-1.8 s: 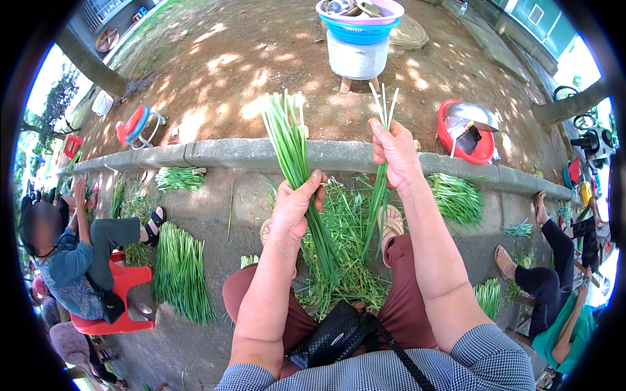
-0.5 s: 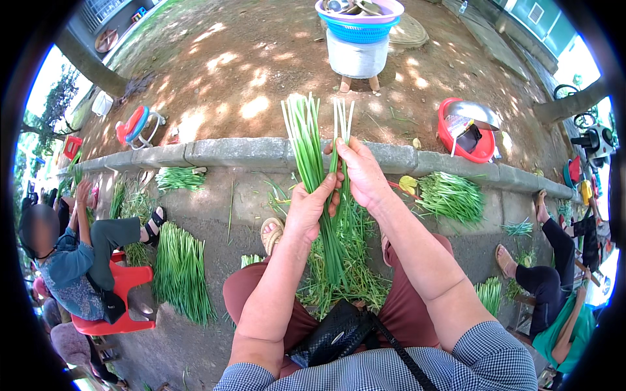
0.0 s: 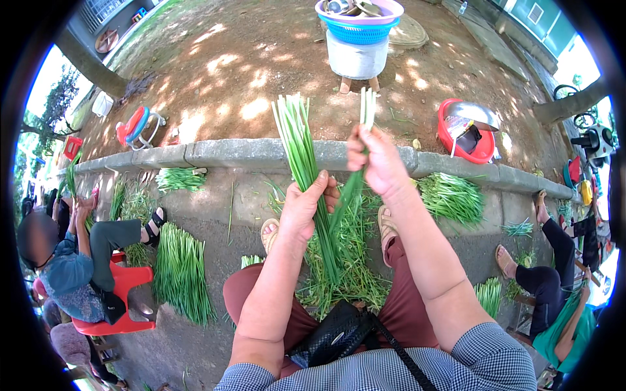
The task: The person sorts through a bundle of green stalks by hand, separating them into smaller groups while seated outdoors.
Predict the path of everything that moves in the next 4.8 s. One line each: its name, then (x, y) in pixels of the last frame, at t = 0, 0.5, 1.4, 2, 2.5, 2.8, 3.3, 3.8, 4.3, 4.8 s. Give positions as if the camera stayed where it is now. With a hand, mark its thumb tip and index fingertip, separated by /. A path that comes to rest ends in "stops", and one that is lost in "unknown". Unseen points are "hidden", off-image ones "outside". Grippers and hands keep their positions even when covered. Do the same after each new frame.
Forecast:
small bunch of green stalks: (359, 166) (358, 169) (348, 170) (369, 159) (395, 142) (356, 171) (352, 172) (378, 159) (372, 155) (350, 169)
left hand: (326, 172)/(332, 181) (337, 179)/(345, 191) (328, 173)/(336, 177) (324, 172)/(332, 178) (324, 174)/(330, 184) (335, 180)/(342, 193) (332, 175)/(342, 186) (321, 172)/(329, 179) (324, 177)/(331, 185) (340, 181)/(347, 189)
right hand: (362, 124)/(359, 135) (338, 137)/(338, 139) (345, 132)/(330, 140) (372, 114)/(367, 127) (369, 123)/(371, 129) (335, 139)/(338, 148) (338, 138)/(332, 144) (384, 113)/(377, 123) (352, 129)/(353, 131) (330, 143)/(333, 147)

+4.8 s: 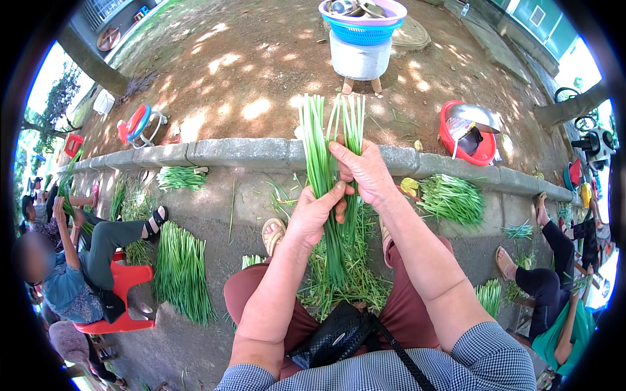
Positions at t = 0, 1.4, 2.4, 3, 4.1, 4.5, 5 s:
bundle of green stalks: (323, 190) (328, 190) (303, 183) (327, 190) (317, 189) (311, 186) (322, 189)
small bunch of green stalks: (352, 170) (353, 173) (395, 154) (359, 173) (353, 173) (373, 163) (360, 167)
left hand: (343, 181)/(350, 190) (347, 186)/(350, 182) (323, 175)/(330, 187) (343, 182)/(351, 194) (335, 176)/(342, 184) (326, 173)/(336, 181) (344, 184)/(345, 196)
right hand: (333, 144)/(336, 148) (344, 138)/(333, 149) (372, 123)/(373, 133) (337, 150)/(338, 153) (348, 138)/(334, 149) (371, 124)/(365, 140) (335, 148)/(341, 146)

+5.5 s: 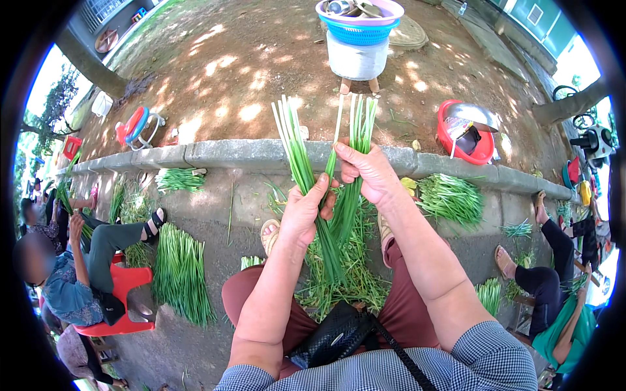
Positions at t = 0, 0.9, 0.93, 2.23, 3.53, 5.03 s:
small bunch of green stalks: (354, 172) (389, 155) (387, 155) (348, 175) (355, 172) (360, 169)
right hand: (339, 144)/(338, 146) (365, 131)/(370, 135) (361, 133)/(366, 135) (338, 143)/(336, 153) (335, 146)/(336, 147) (342, 139)/(342, 142)

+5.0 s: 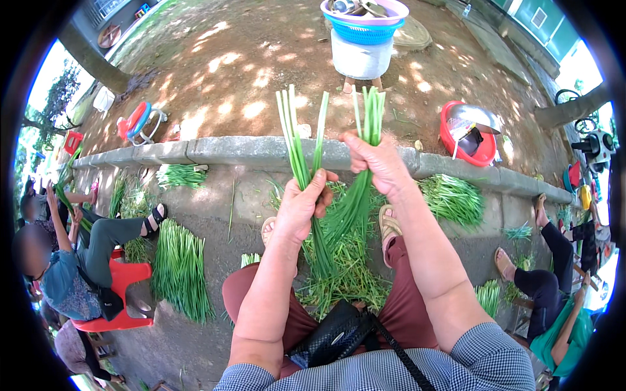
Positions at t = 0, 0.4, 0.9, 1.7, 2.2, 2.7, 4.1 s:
bundle of green stalks: (307, 184) (310, 184) (311, 185) (293, 181) (317, 187) (310, 186) (309, 186)
small bunch of green stalks: (365, 166) (358, 170) (352, 172) (400, 157) (352, 172) (359, 170) (359, 169)
left hand: (323, 170)/(333, 179) (327, 170)/(339, 177) (328, 171)/(337, 179) (304, 165)/(320, 173) (332, 175)/(344, 188) (325, 172)/(337, 190) (321, 168)/(336, 175)
right hand: (347, 136)/(347, 139) (336, 147)/(338, 147) (337, 142)/(330, 152) (381, 122)/(384, 128) (332, 145)/(326, 153) (349, 134)/(344, 141) (339, 143)/(342, 141)

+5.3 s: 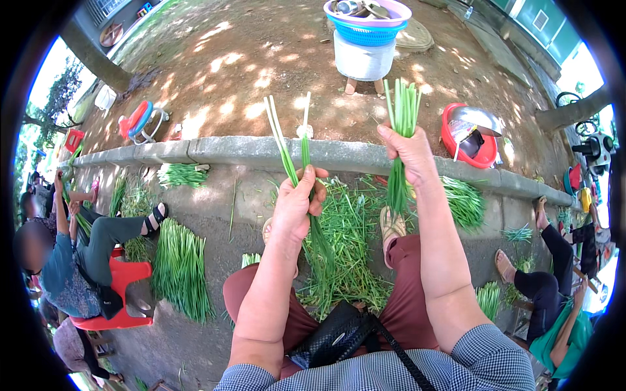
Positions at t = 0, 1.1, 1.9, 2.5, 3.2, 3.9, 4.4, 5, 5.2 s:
bundle of green stalks: (298, 183) (297, 180) (315, 182) (323, 182) (313, 179) (330, 183) (351, 178) (354, 186) (354, 187)
small bunch of green stalks: (400, 152) (376, 163) (356, 174) (353, 176) (360, 171) (355, 178) hidden hidden hidden
left hand: (310, 166)/(324, 176) (309, 166)/(323, 181) (331, 172)/(336, 177) (337, 176)/(345, 182) (322, 170)/(337, 184) (341, 186)/(340, 197) (350, 189)/(345, 193) (360, 203)/(367, 198) (361, 202)/(368, 196)
right hand: (379, 126)/(384, 132) (355, 138)/(356, 140) (334, 154)/(337, 154) (340, 147)/(336, 151) (355, 135)/(352, 138) (336, 165)/(332, 157) (343, 151)/(338, 147) (351, 152)/(337, 155) (347, 152)/(335, 158)

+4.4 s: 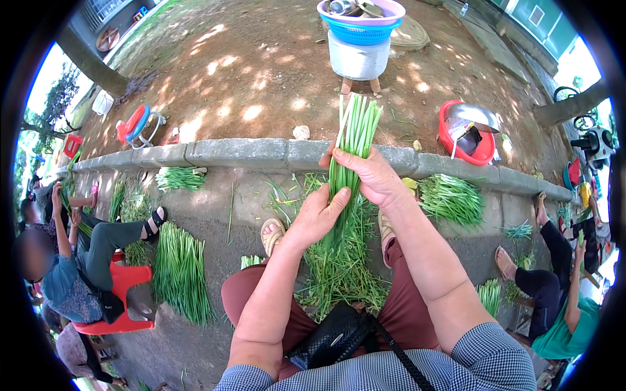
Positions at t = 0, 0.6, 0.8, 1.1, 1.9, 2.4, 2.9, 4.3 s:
bundle of green stalks: (345, 178) (348, 187) (348, 187) (343, 192) (343, 199) (352, 200) (352, 204) (315, 189)
left hand: (345, 190)/(340, 194) (355, 203)/(362, 198) (355, 202)/(363, 196) (356, 201)/(359, 200) (358, 209)/(359, 200) (367, 220)/(368, 204) (370, 222)/(368, 220) (327, 173)/(331, 173)
right hand: (337, 151)/(331, 147) (344, 152)/(331, 156) (340, 152)/(329, 158) (326, 180)/(319, 181) (336, 169)/(326, 169) (353, 163)/(339, 168) (359, 135)/(343, 126) (327, 155)/(317, 157)

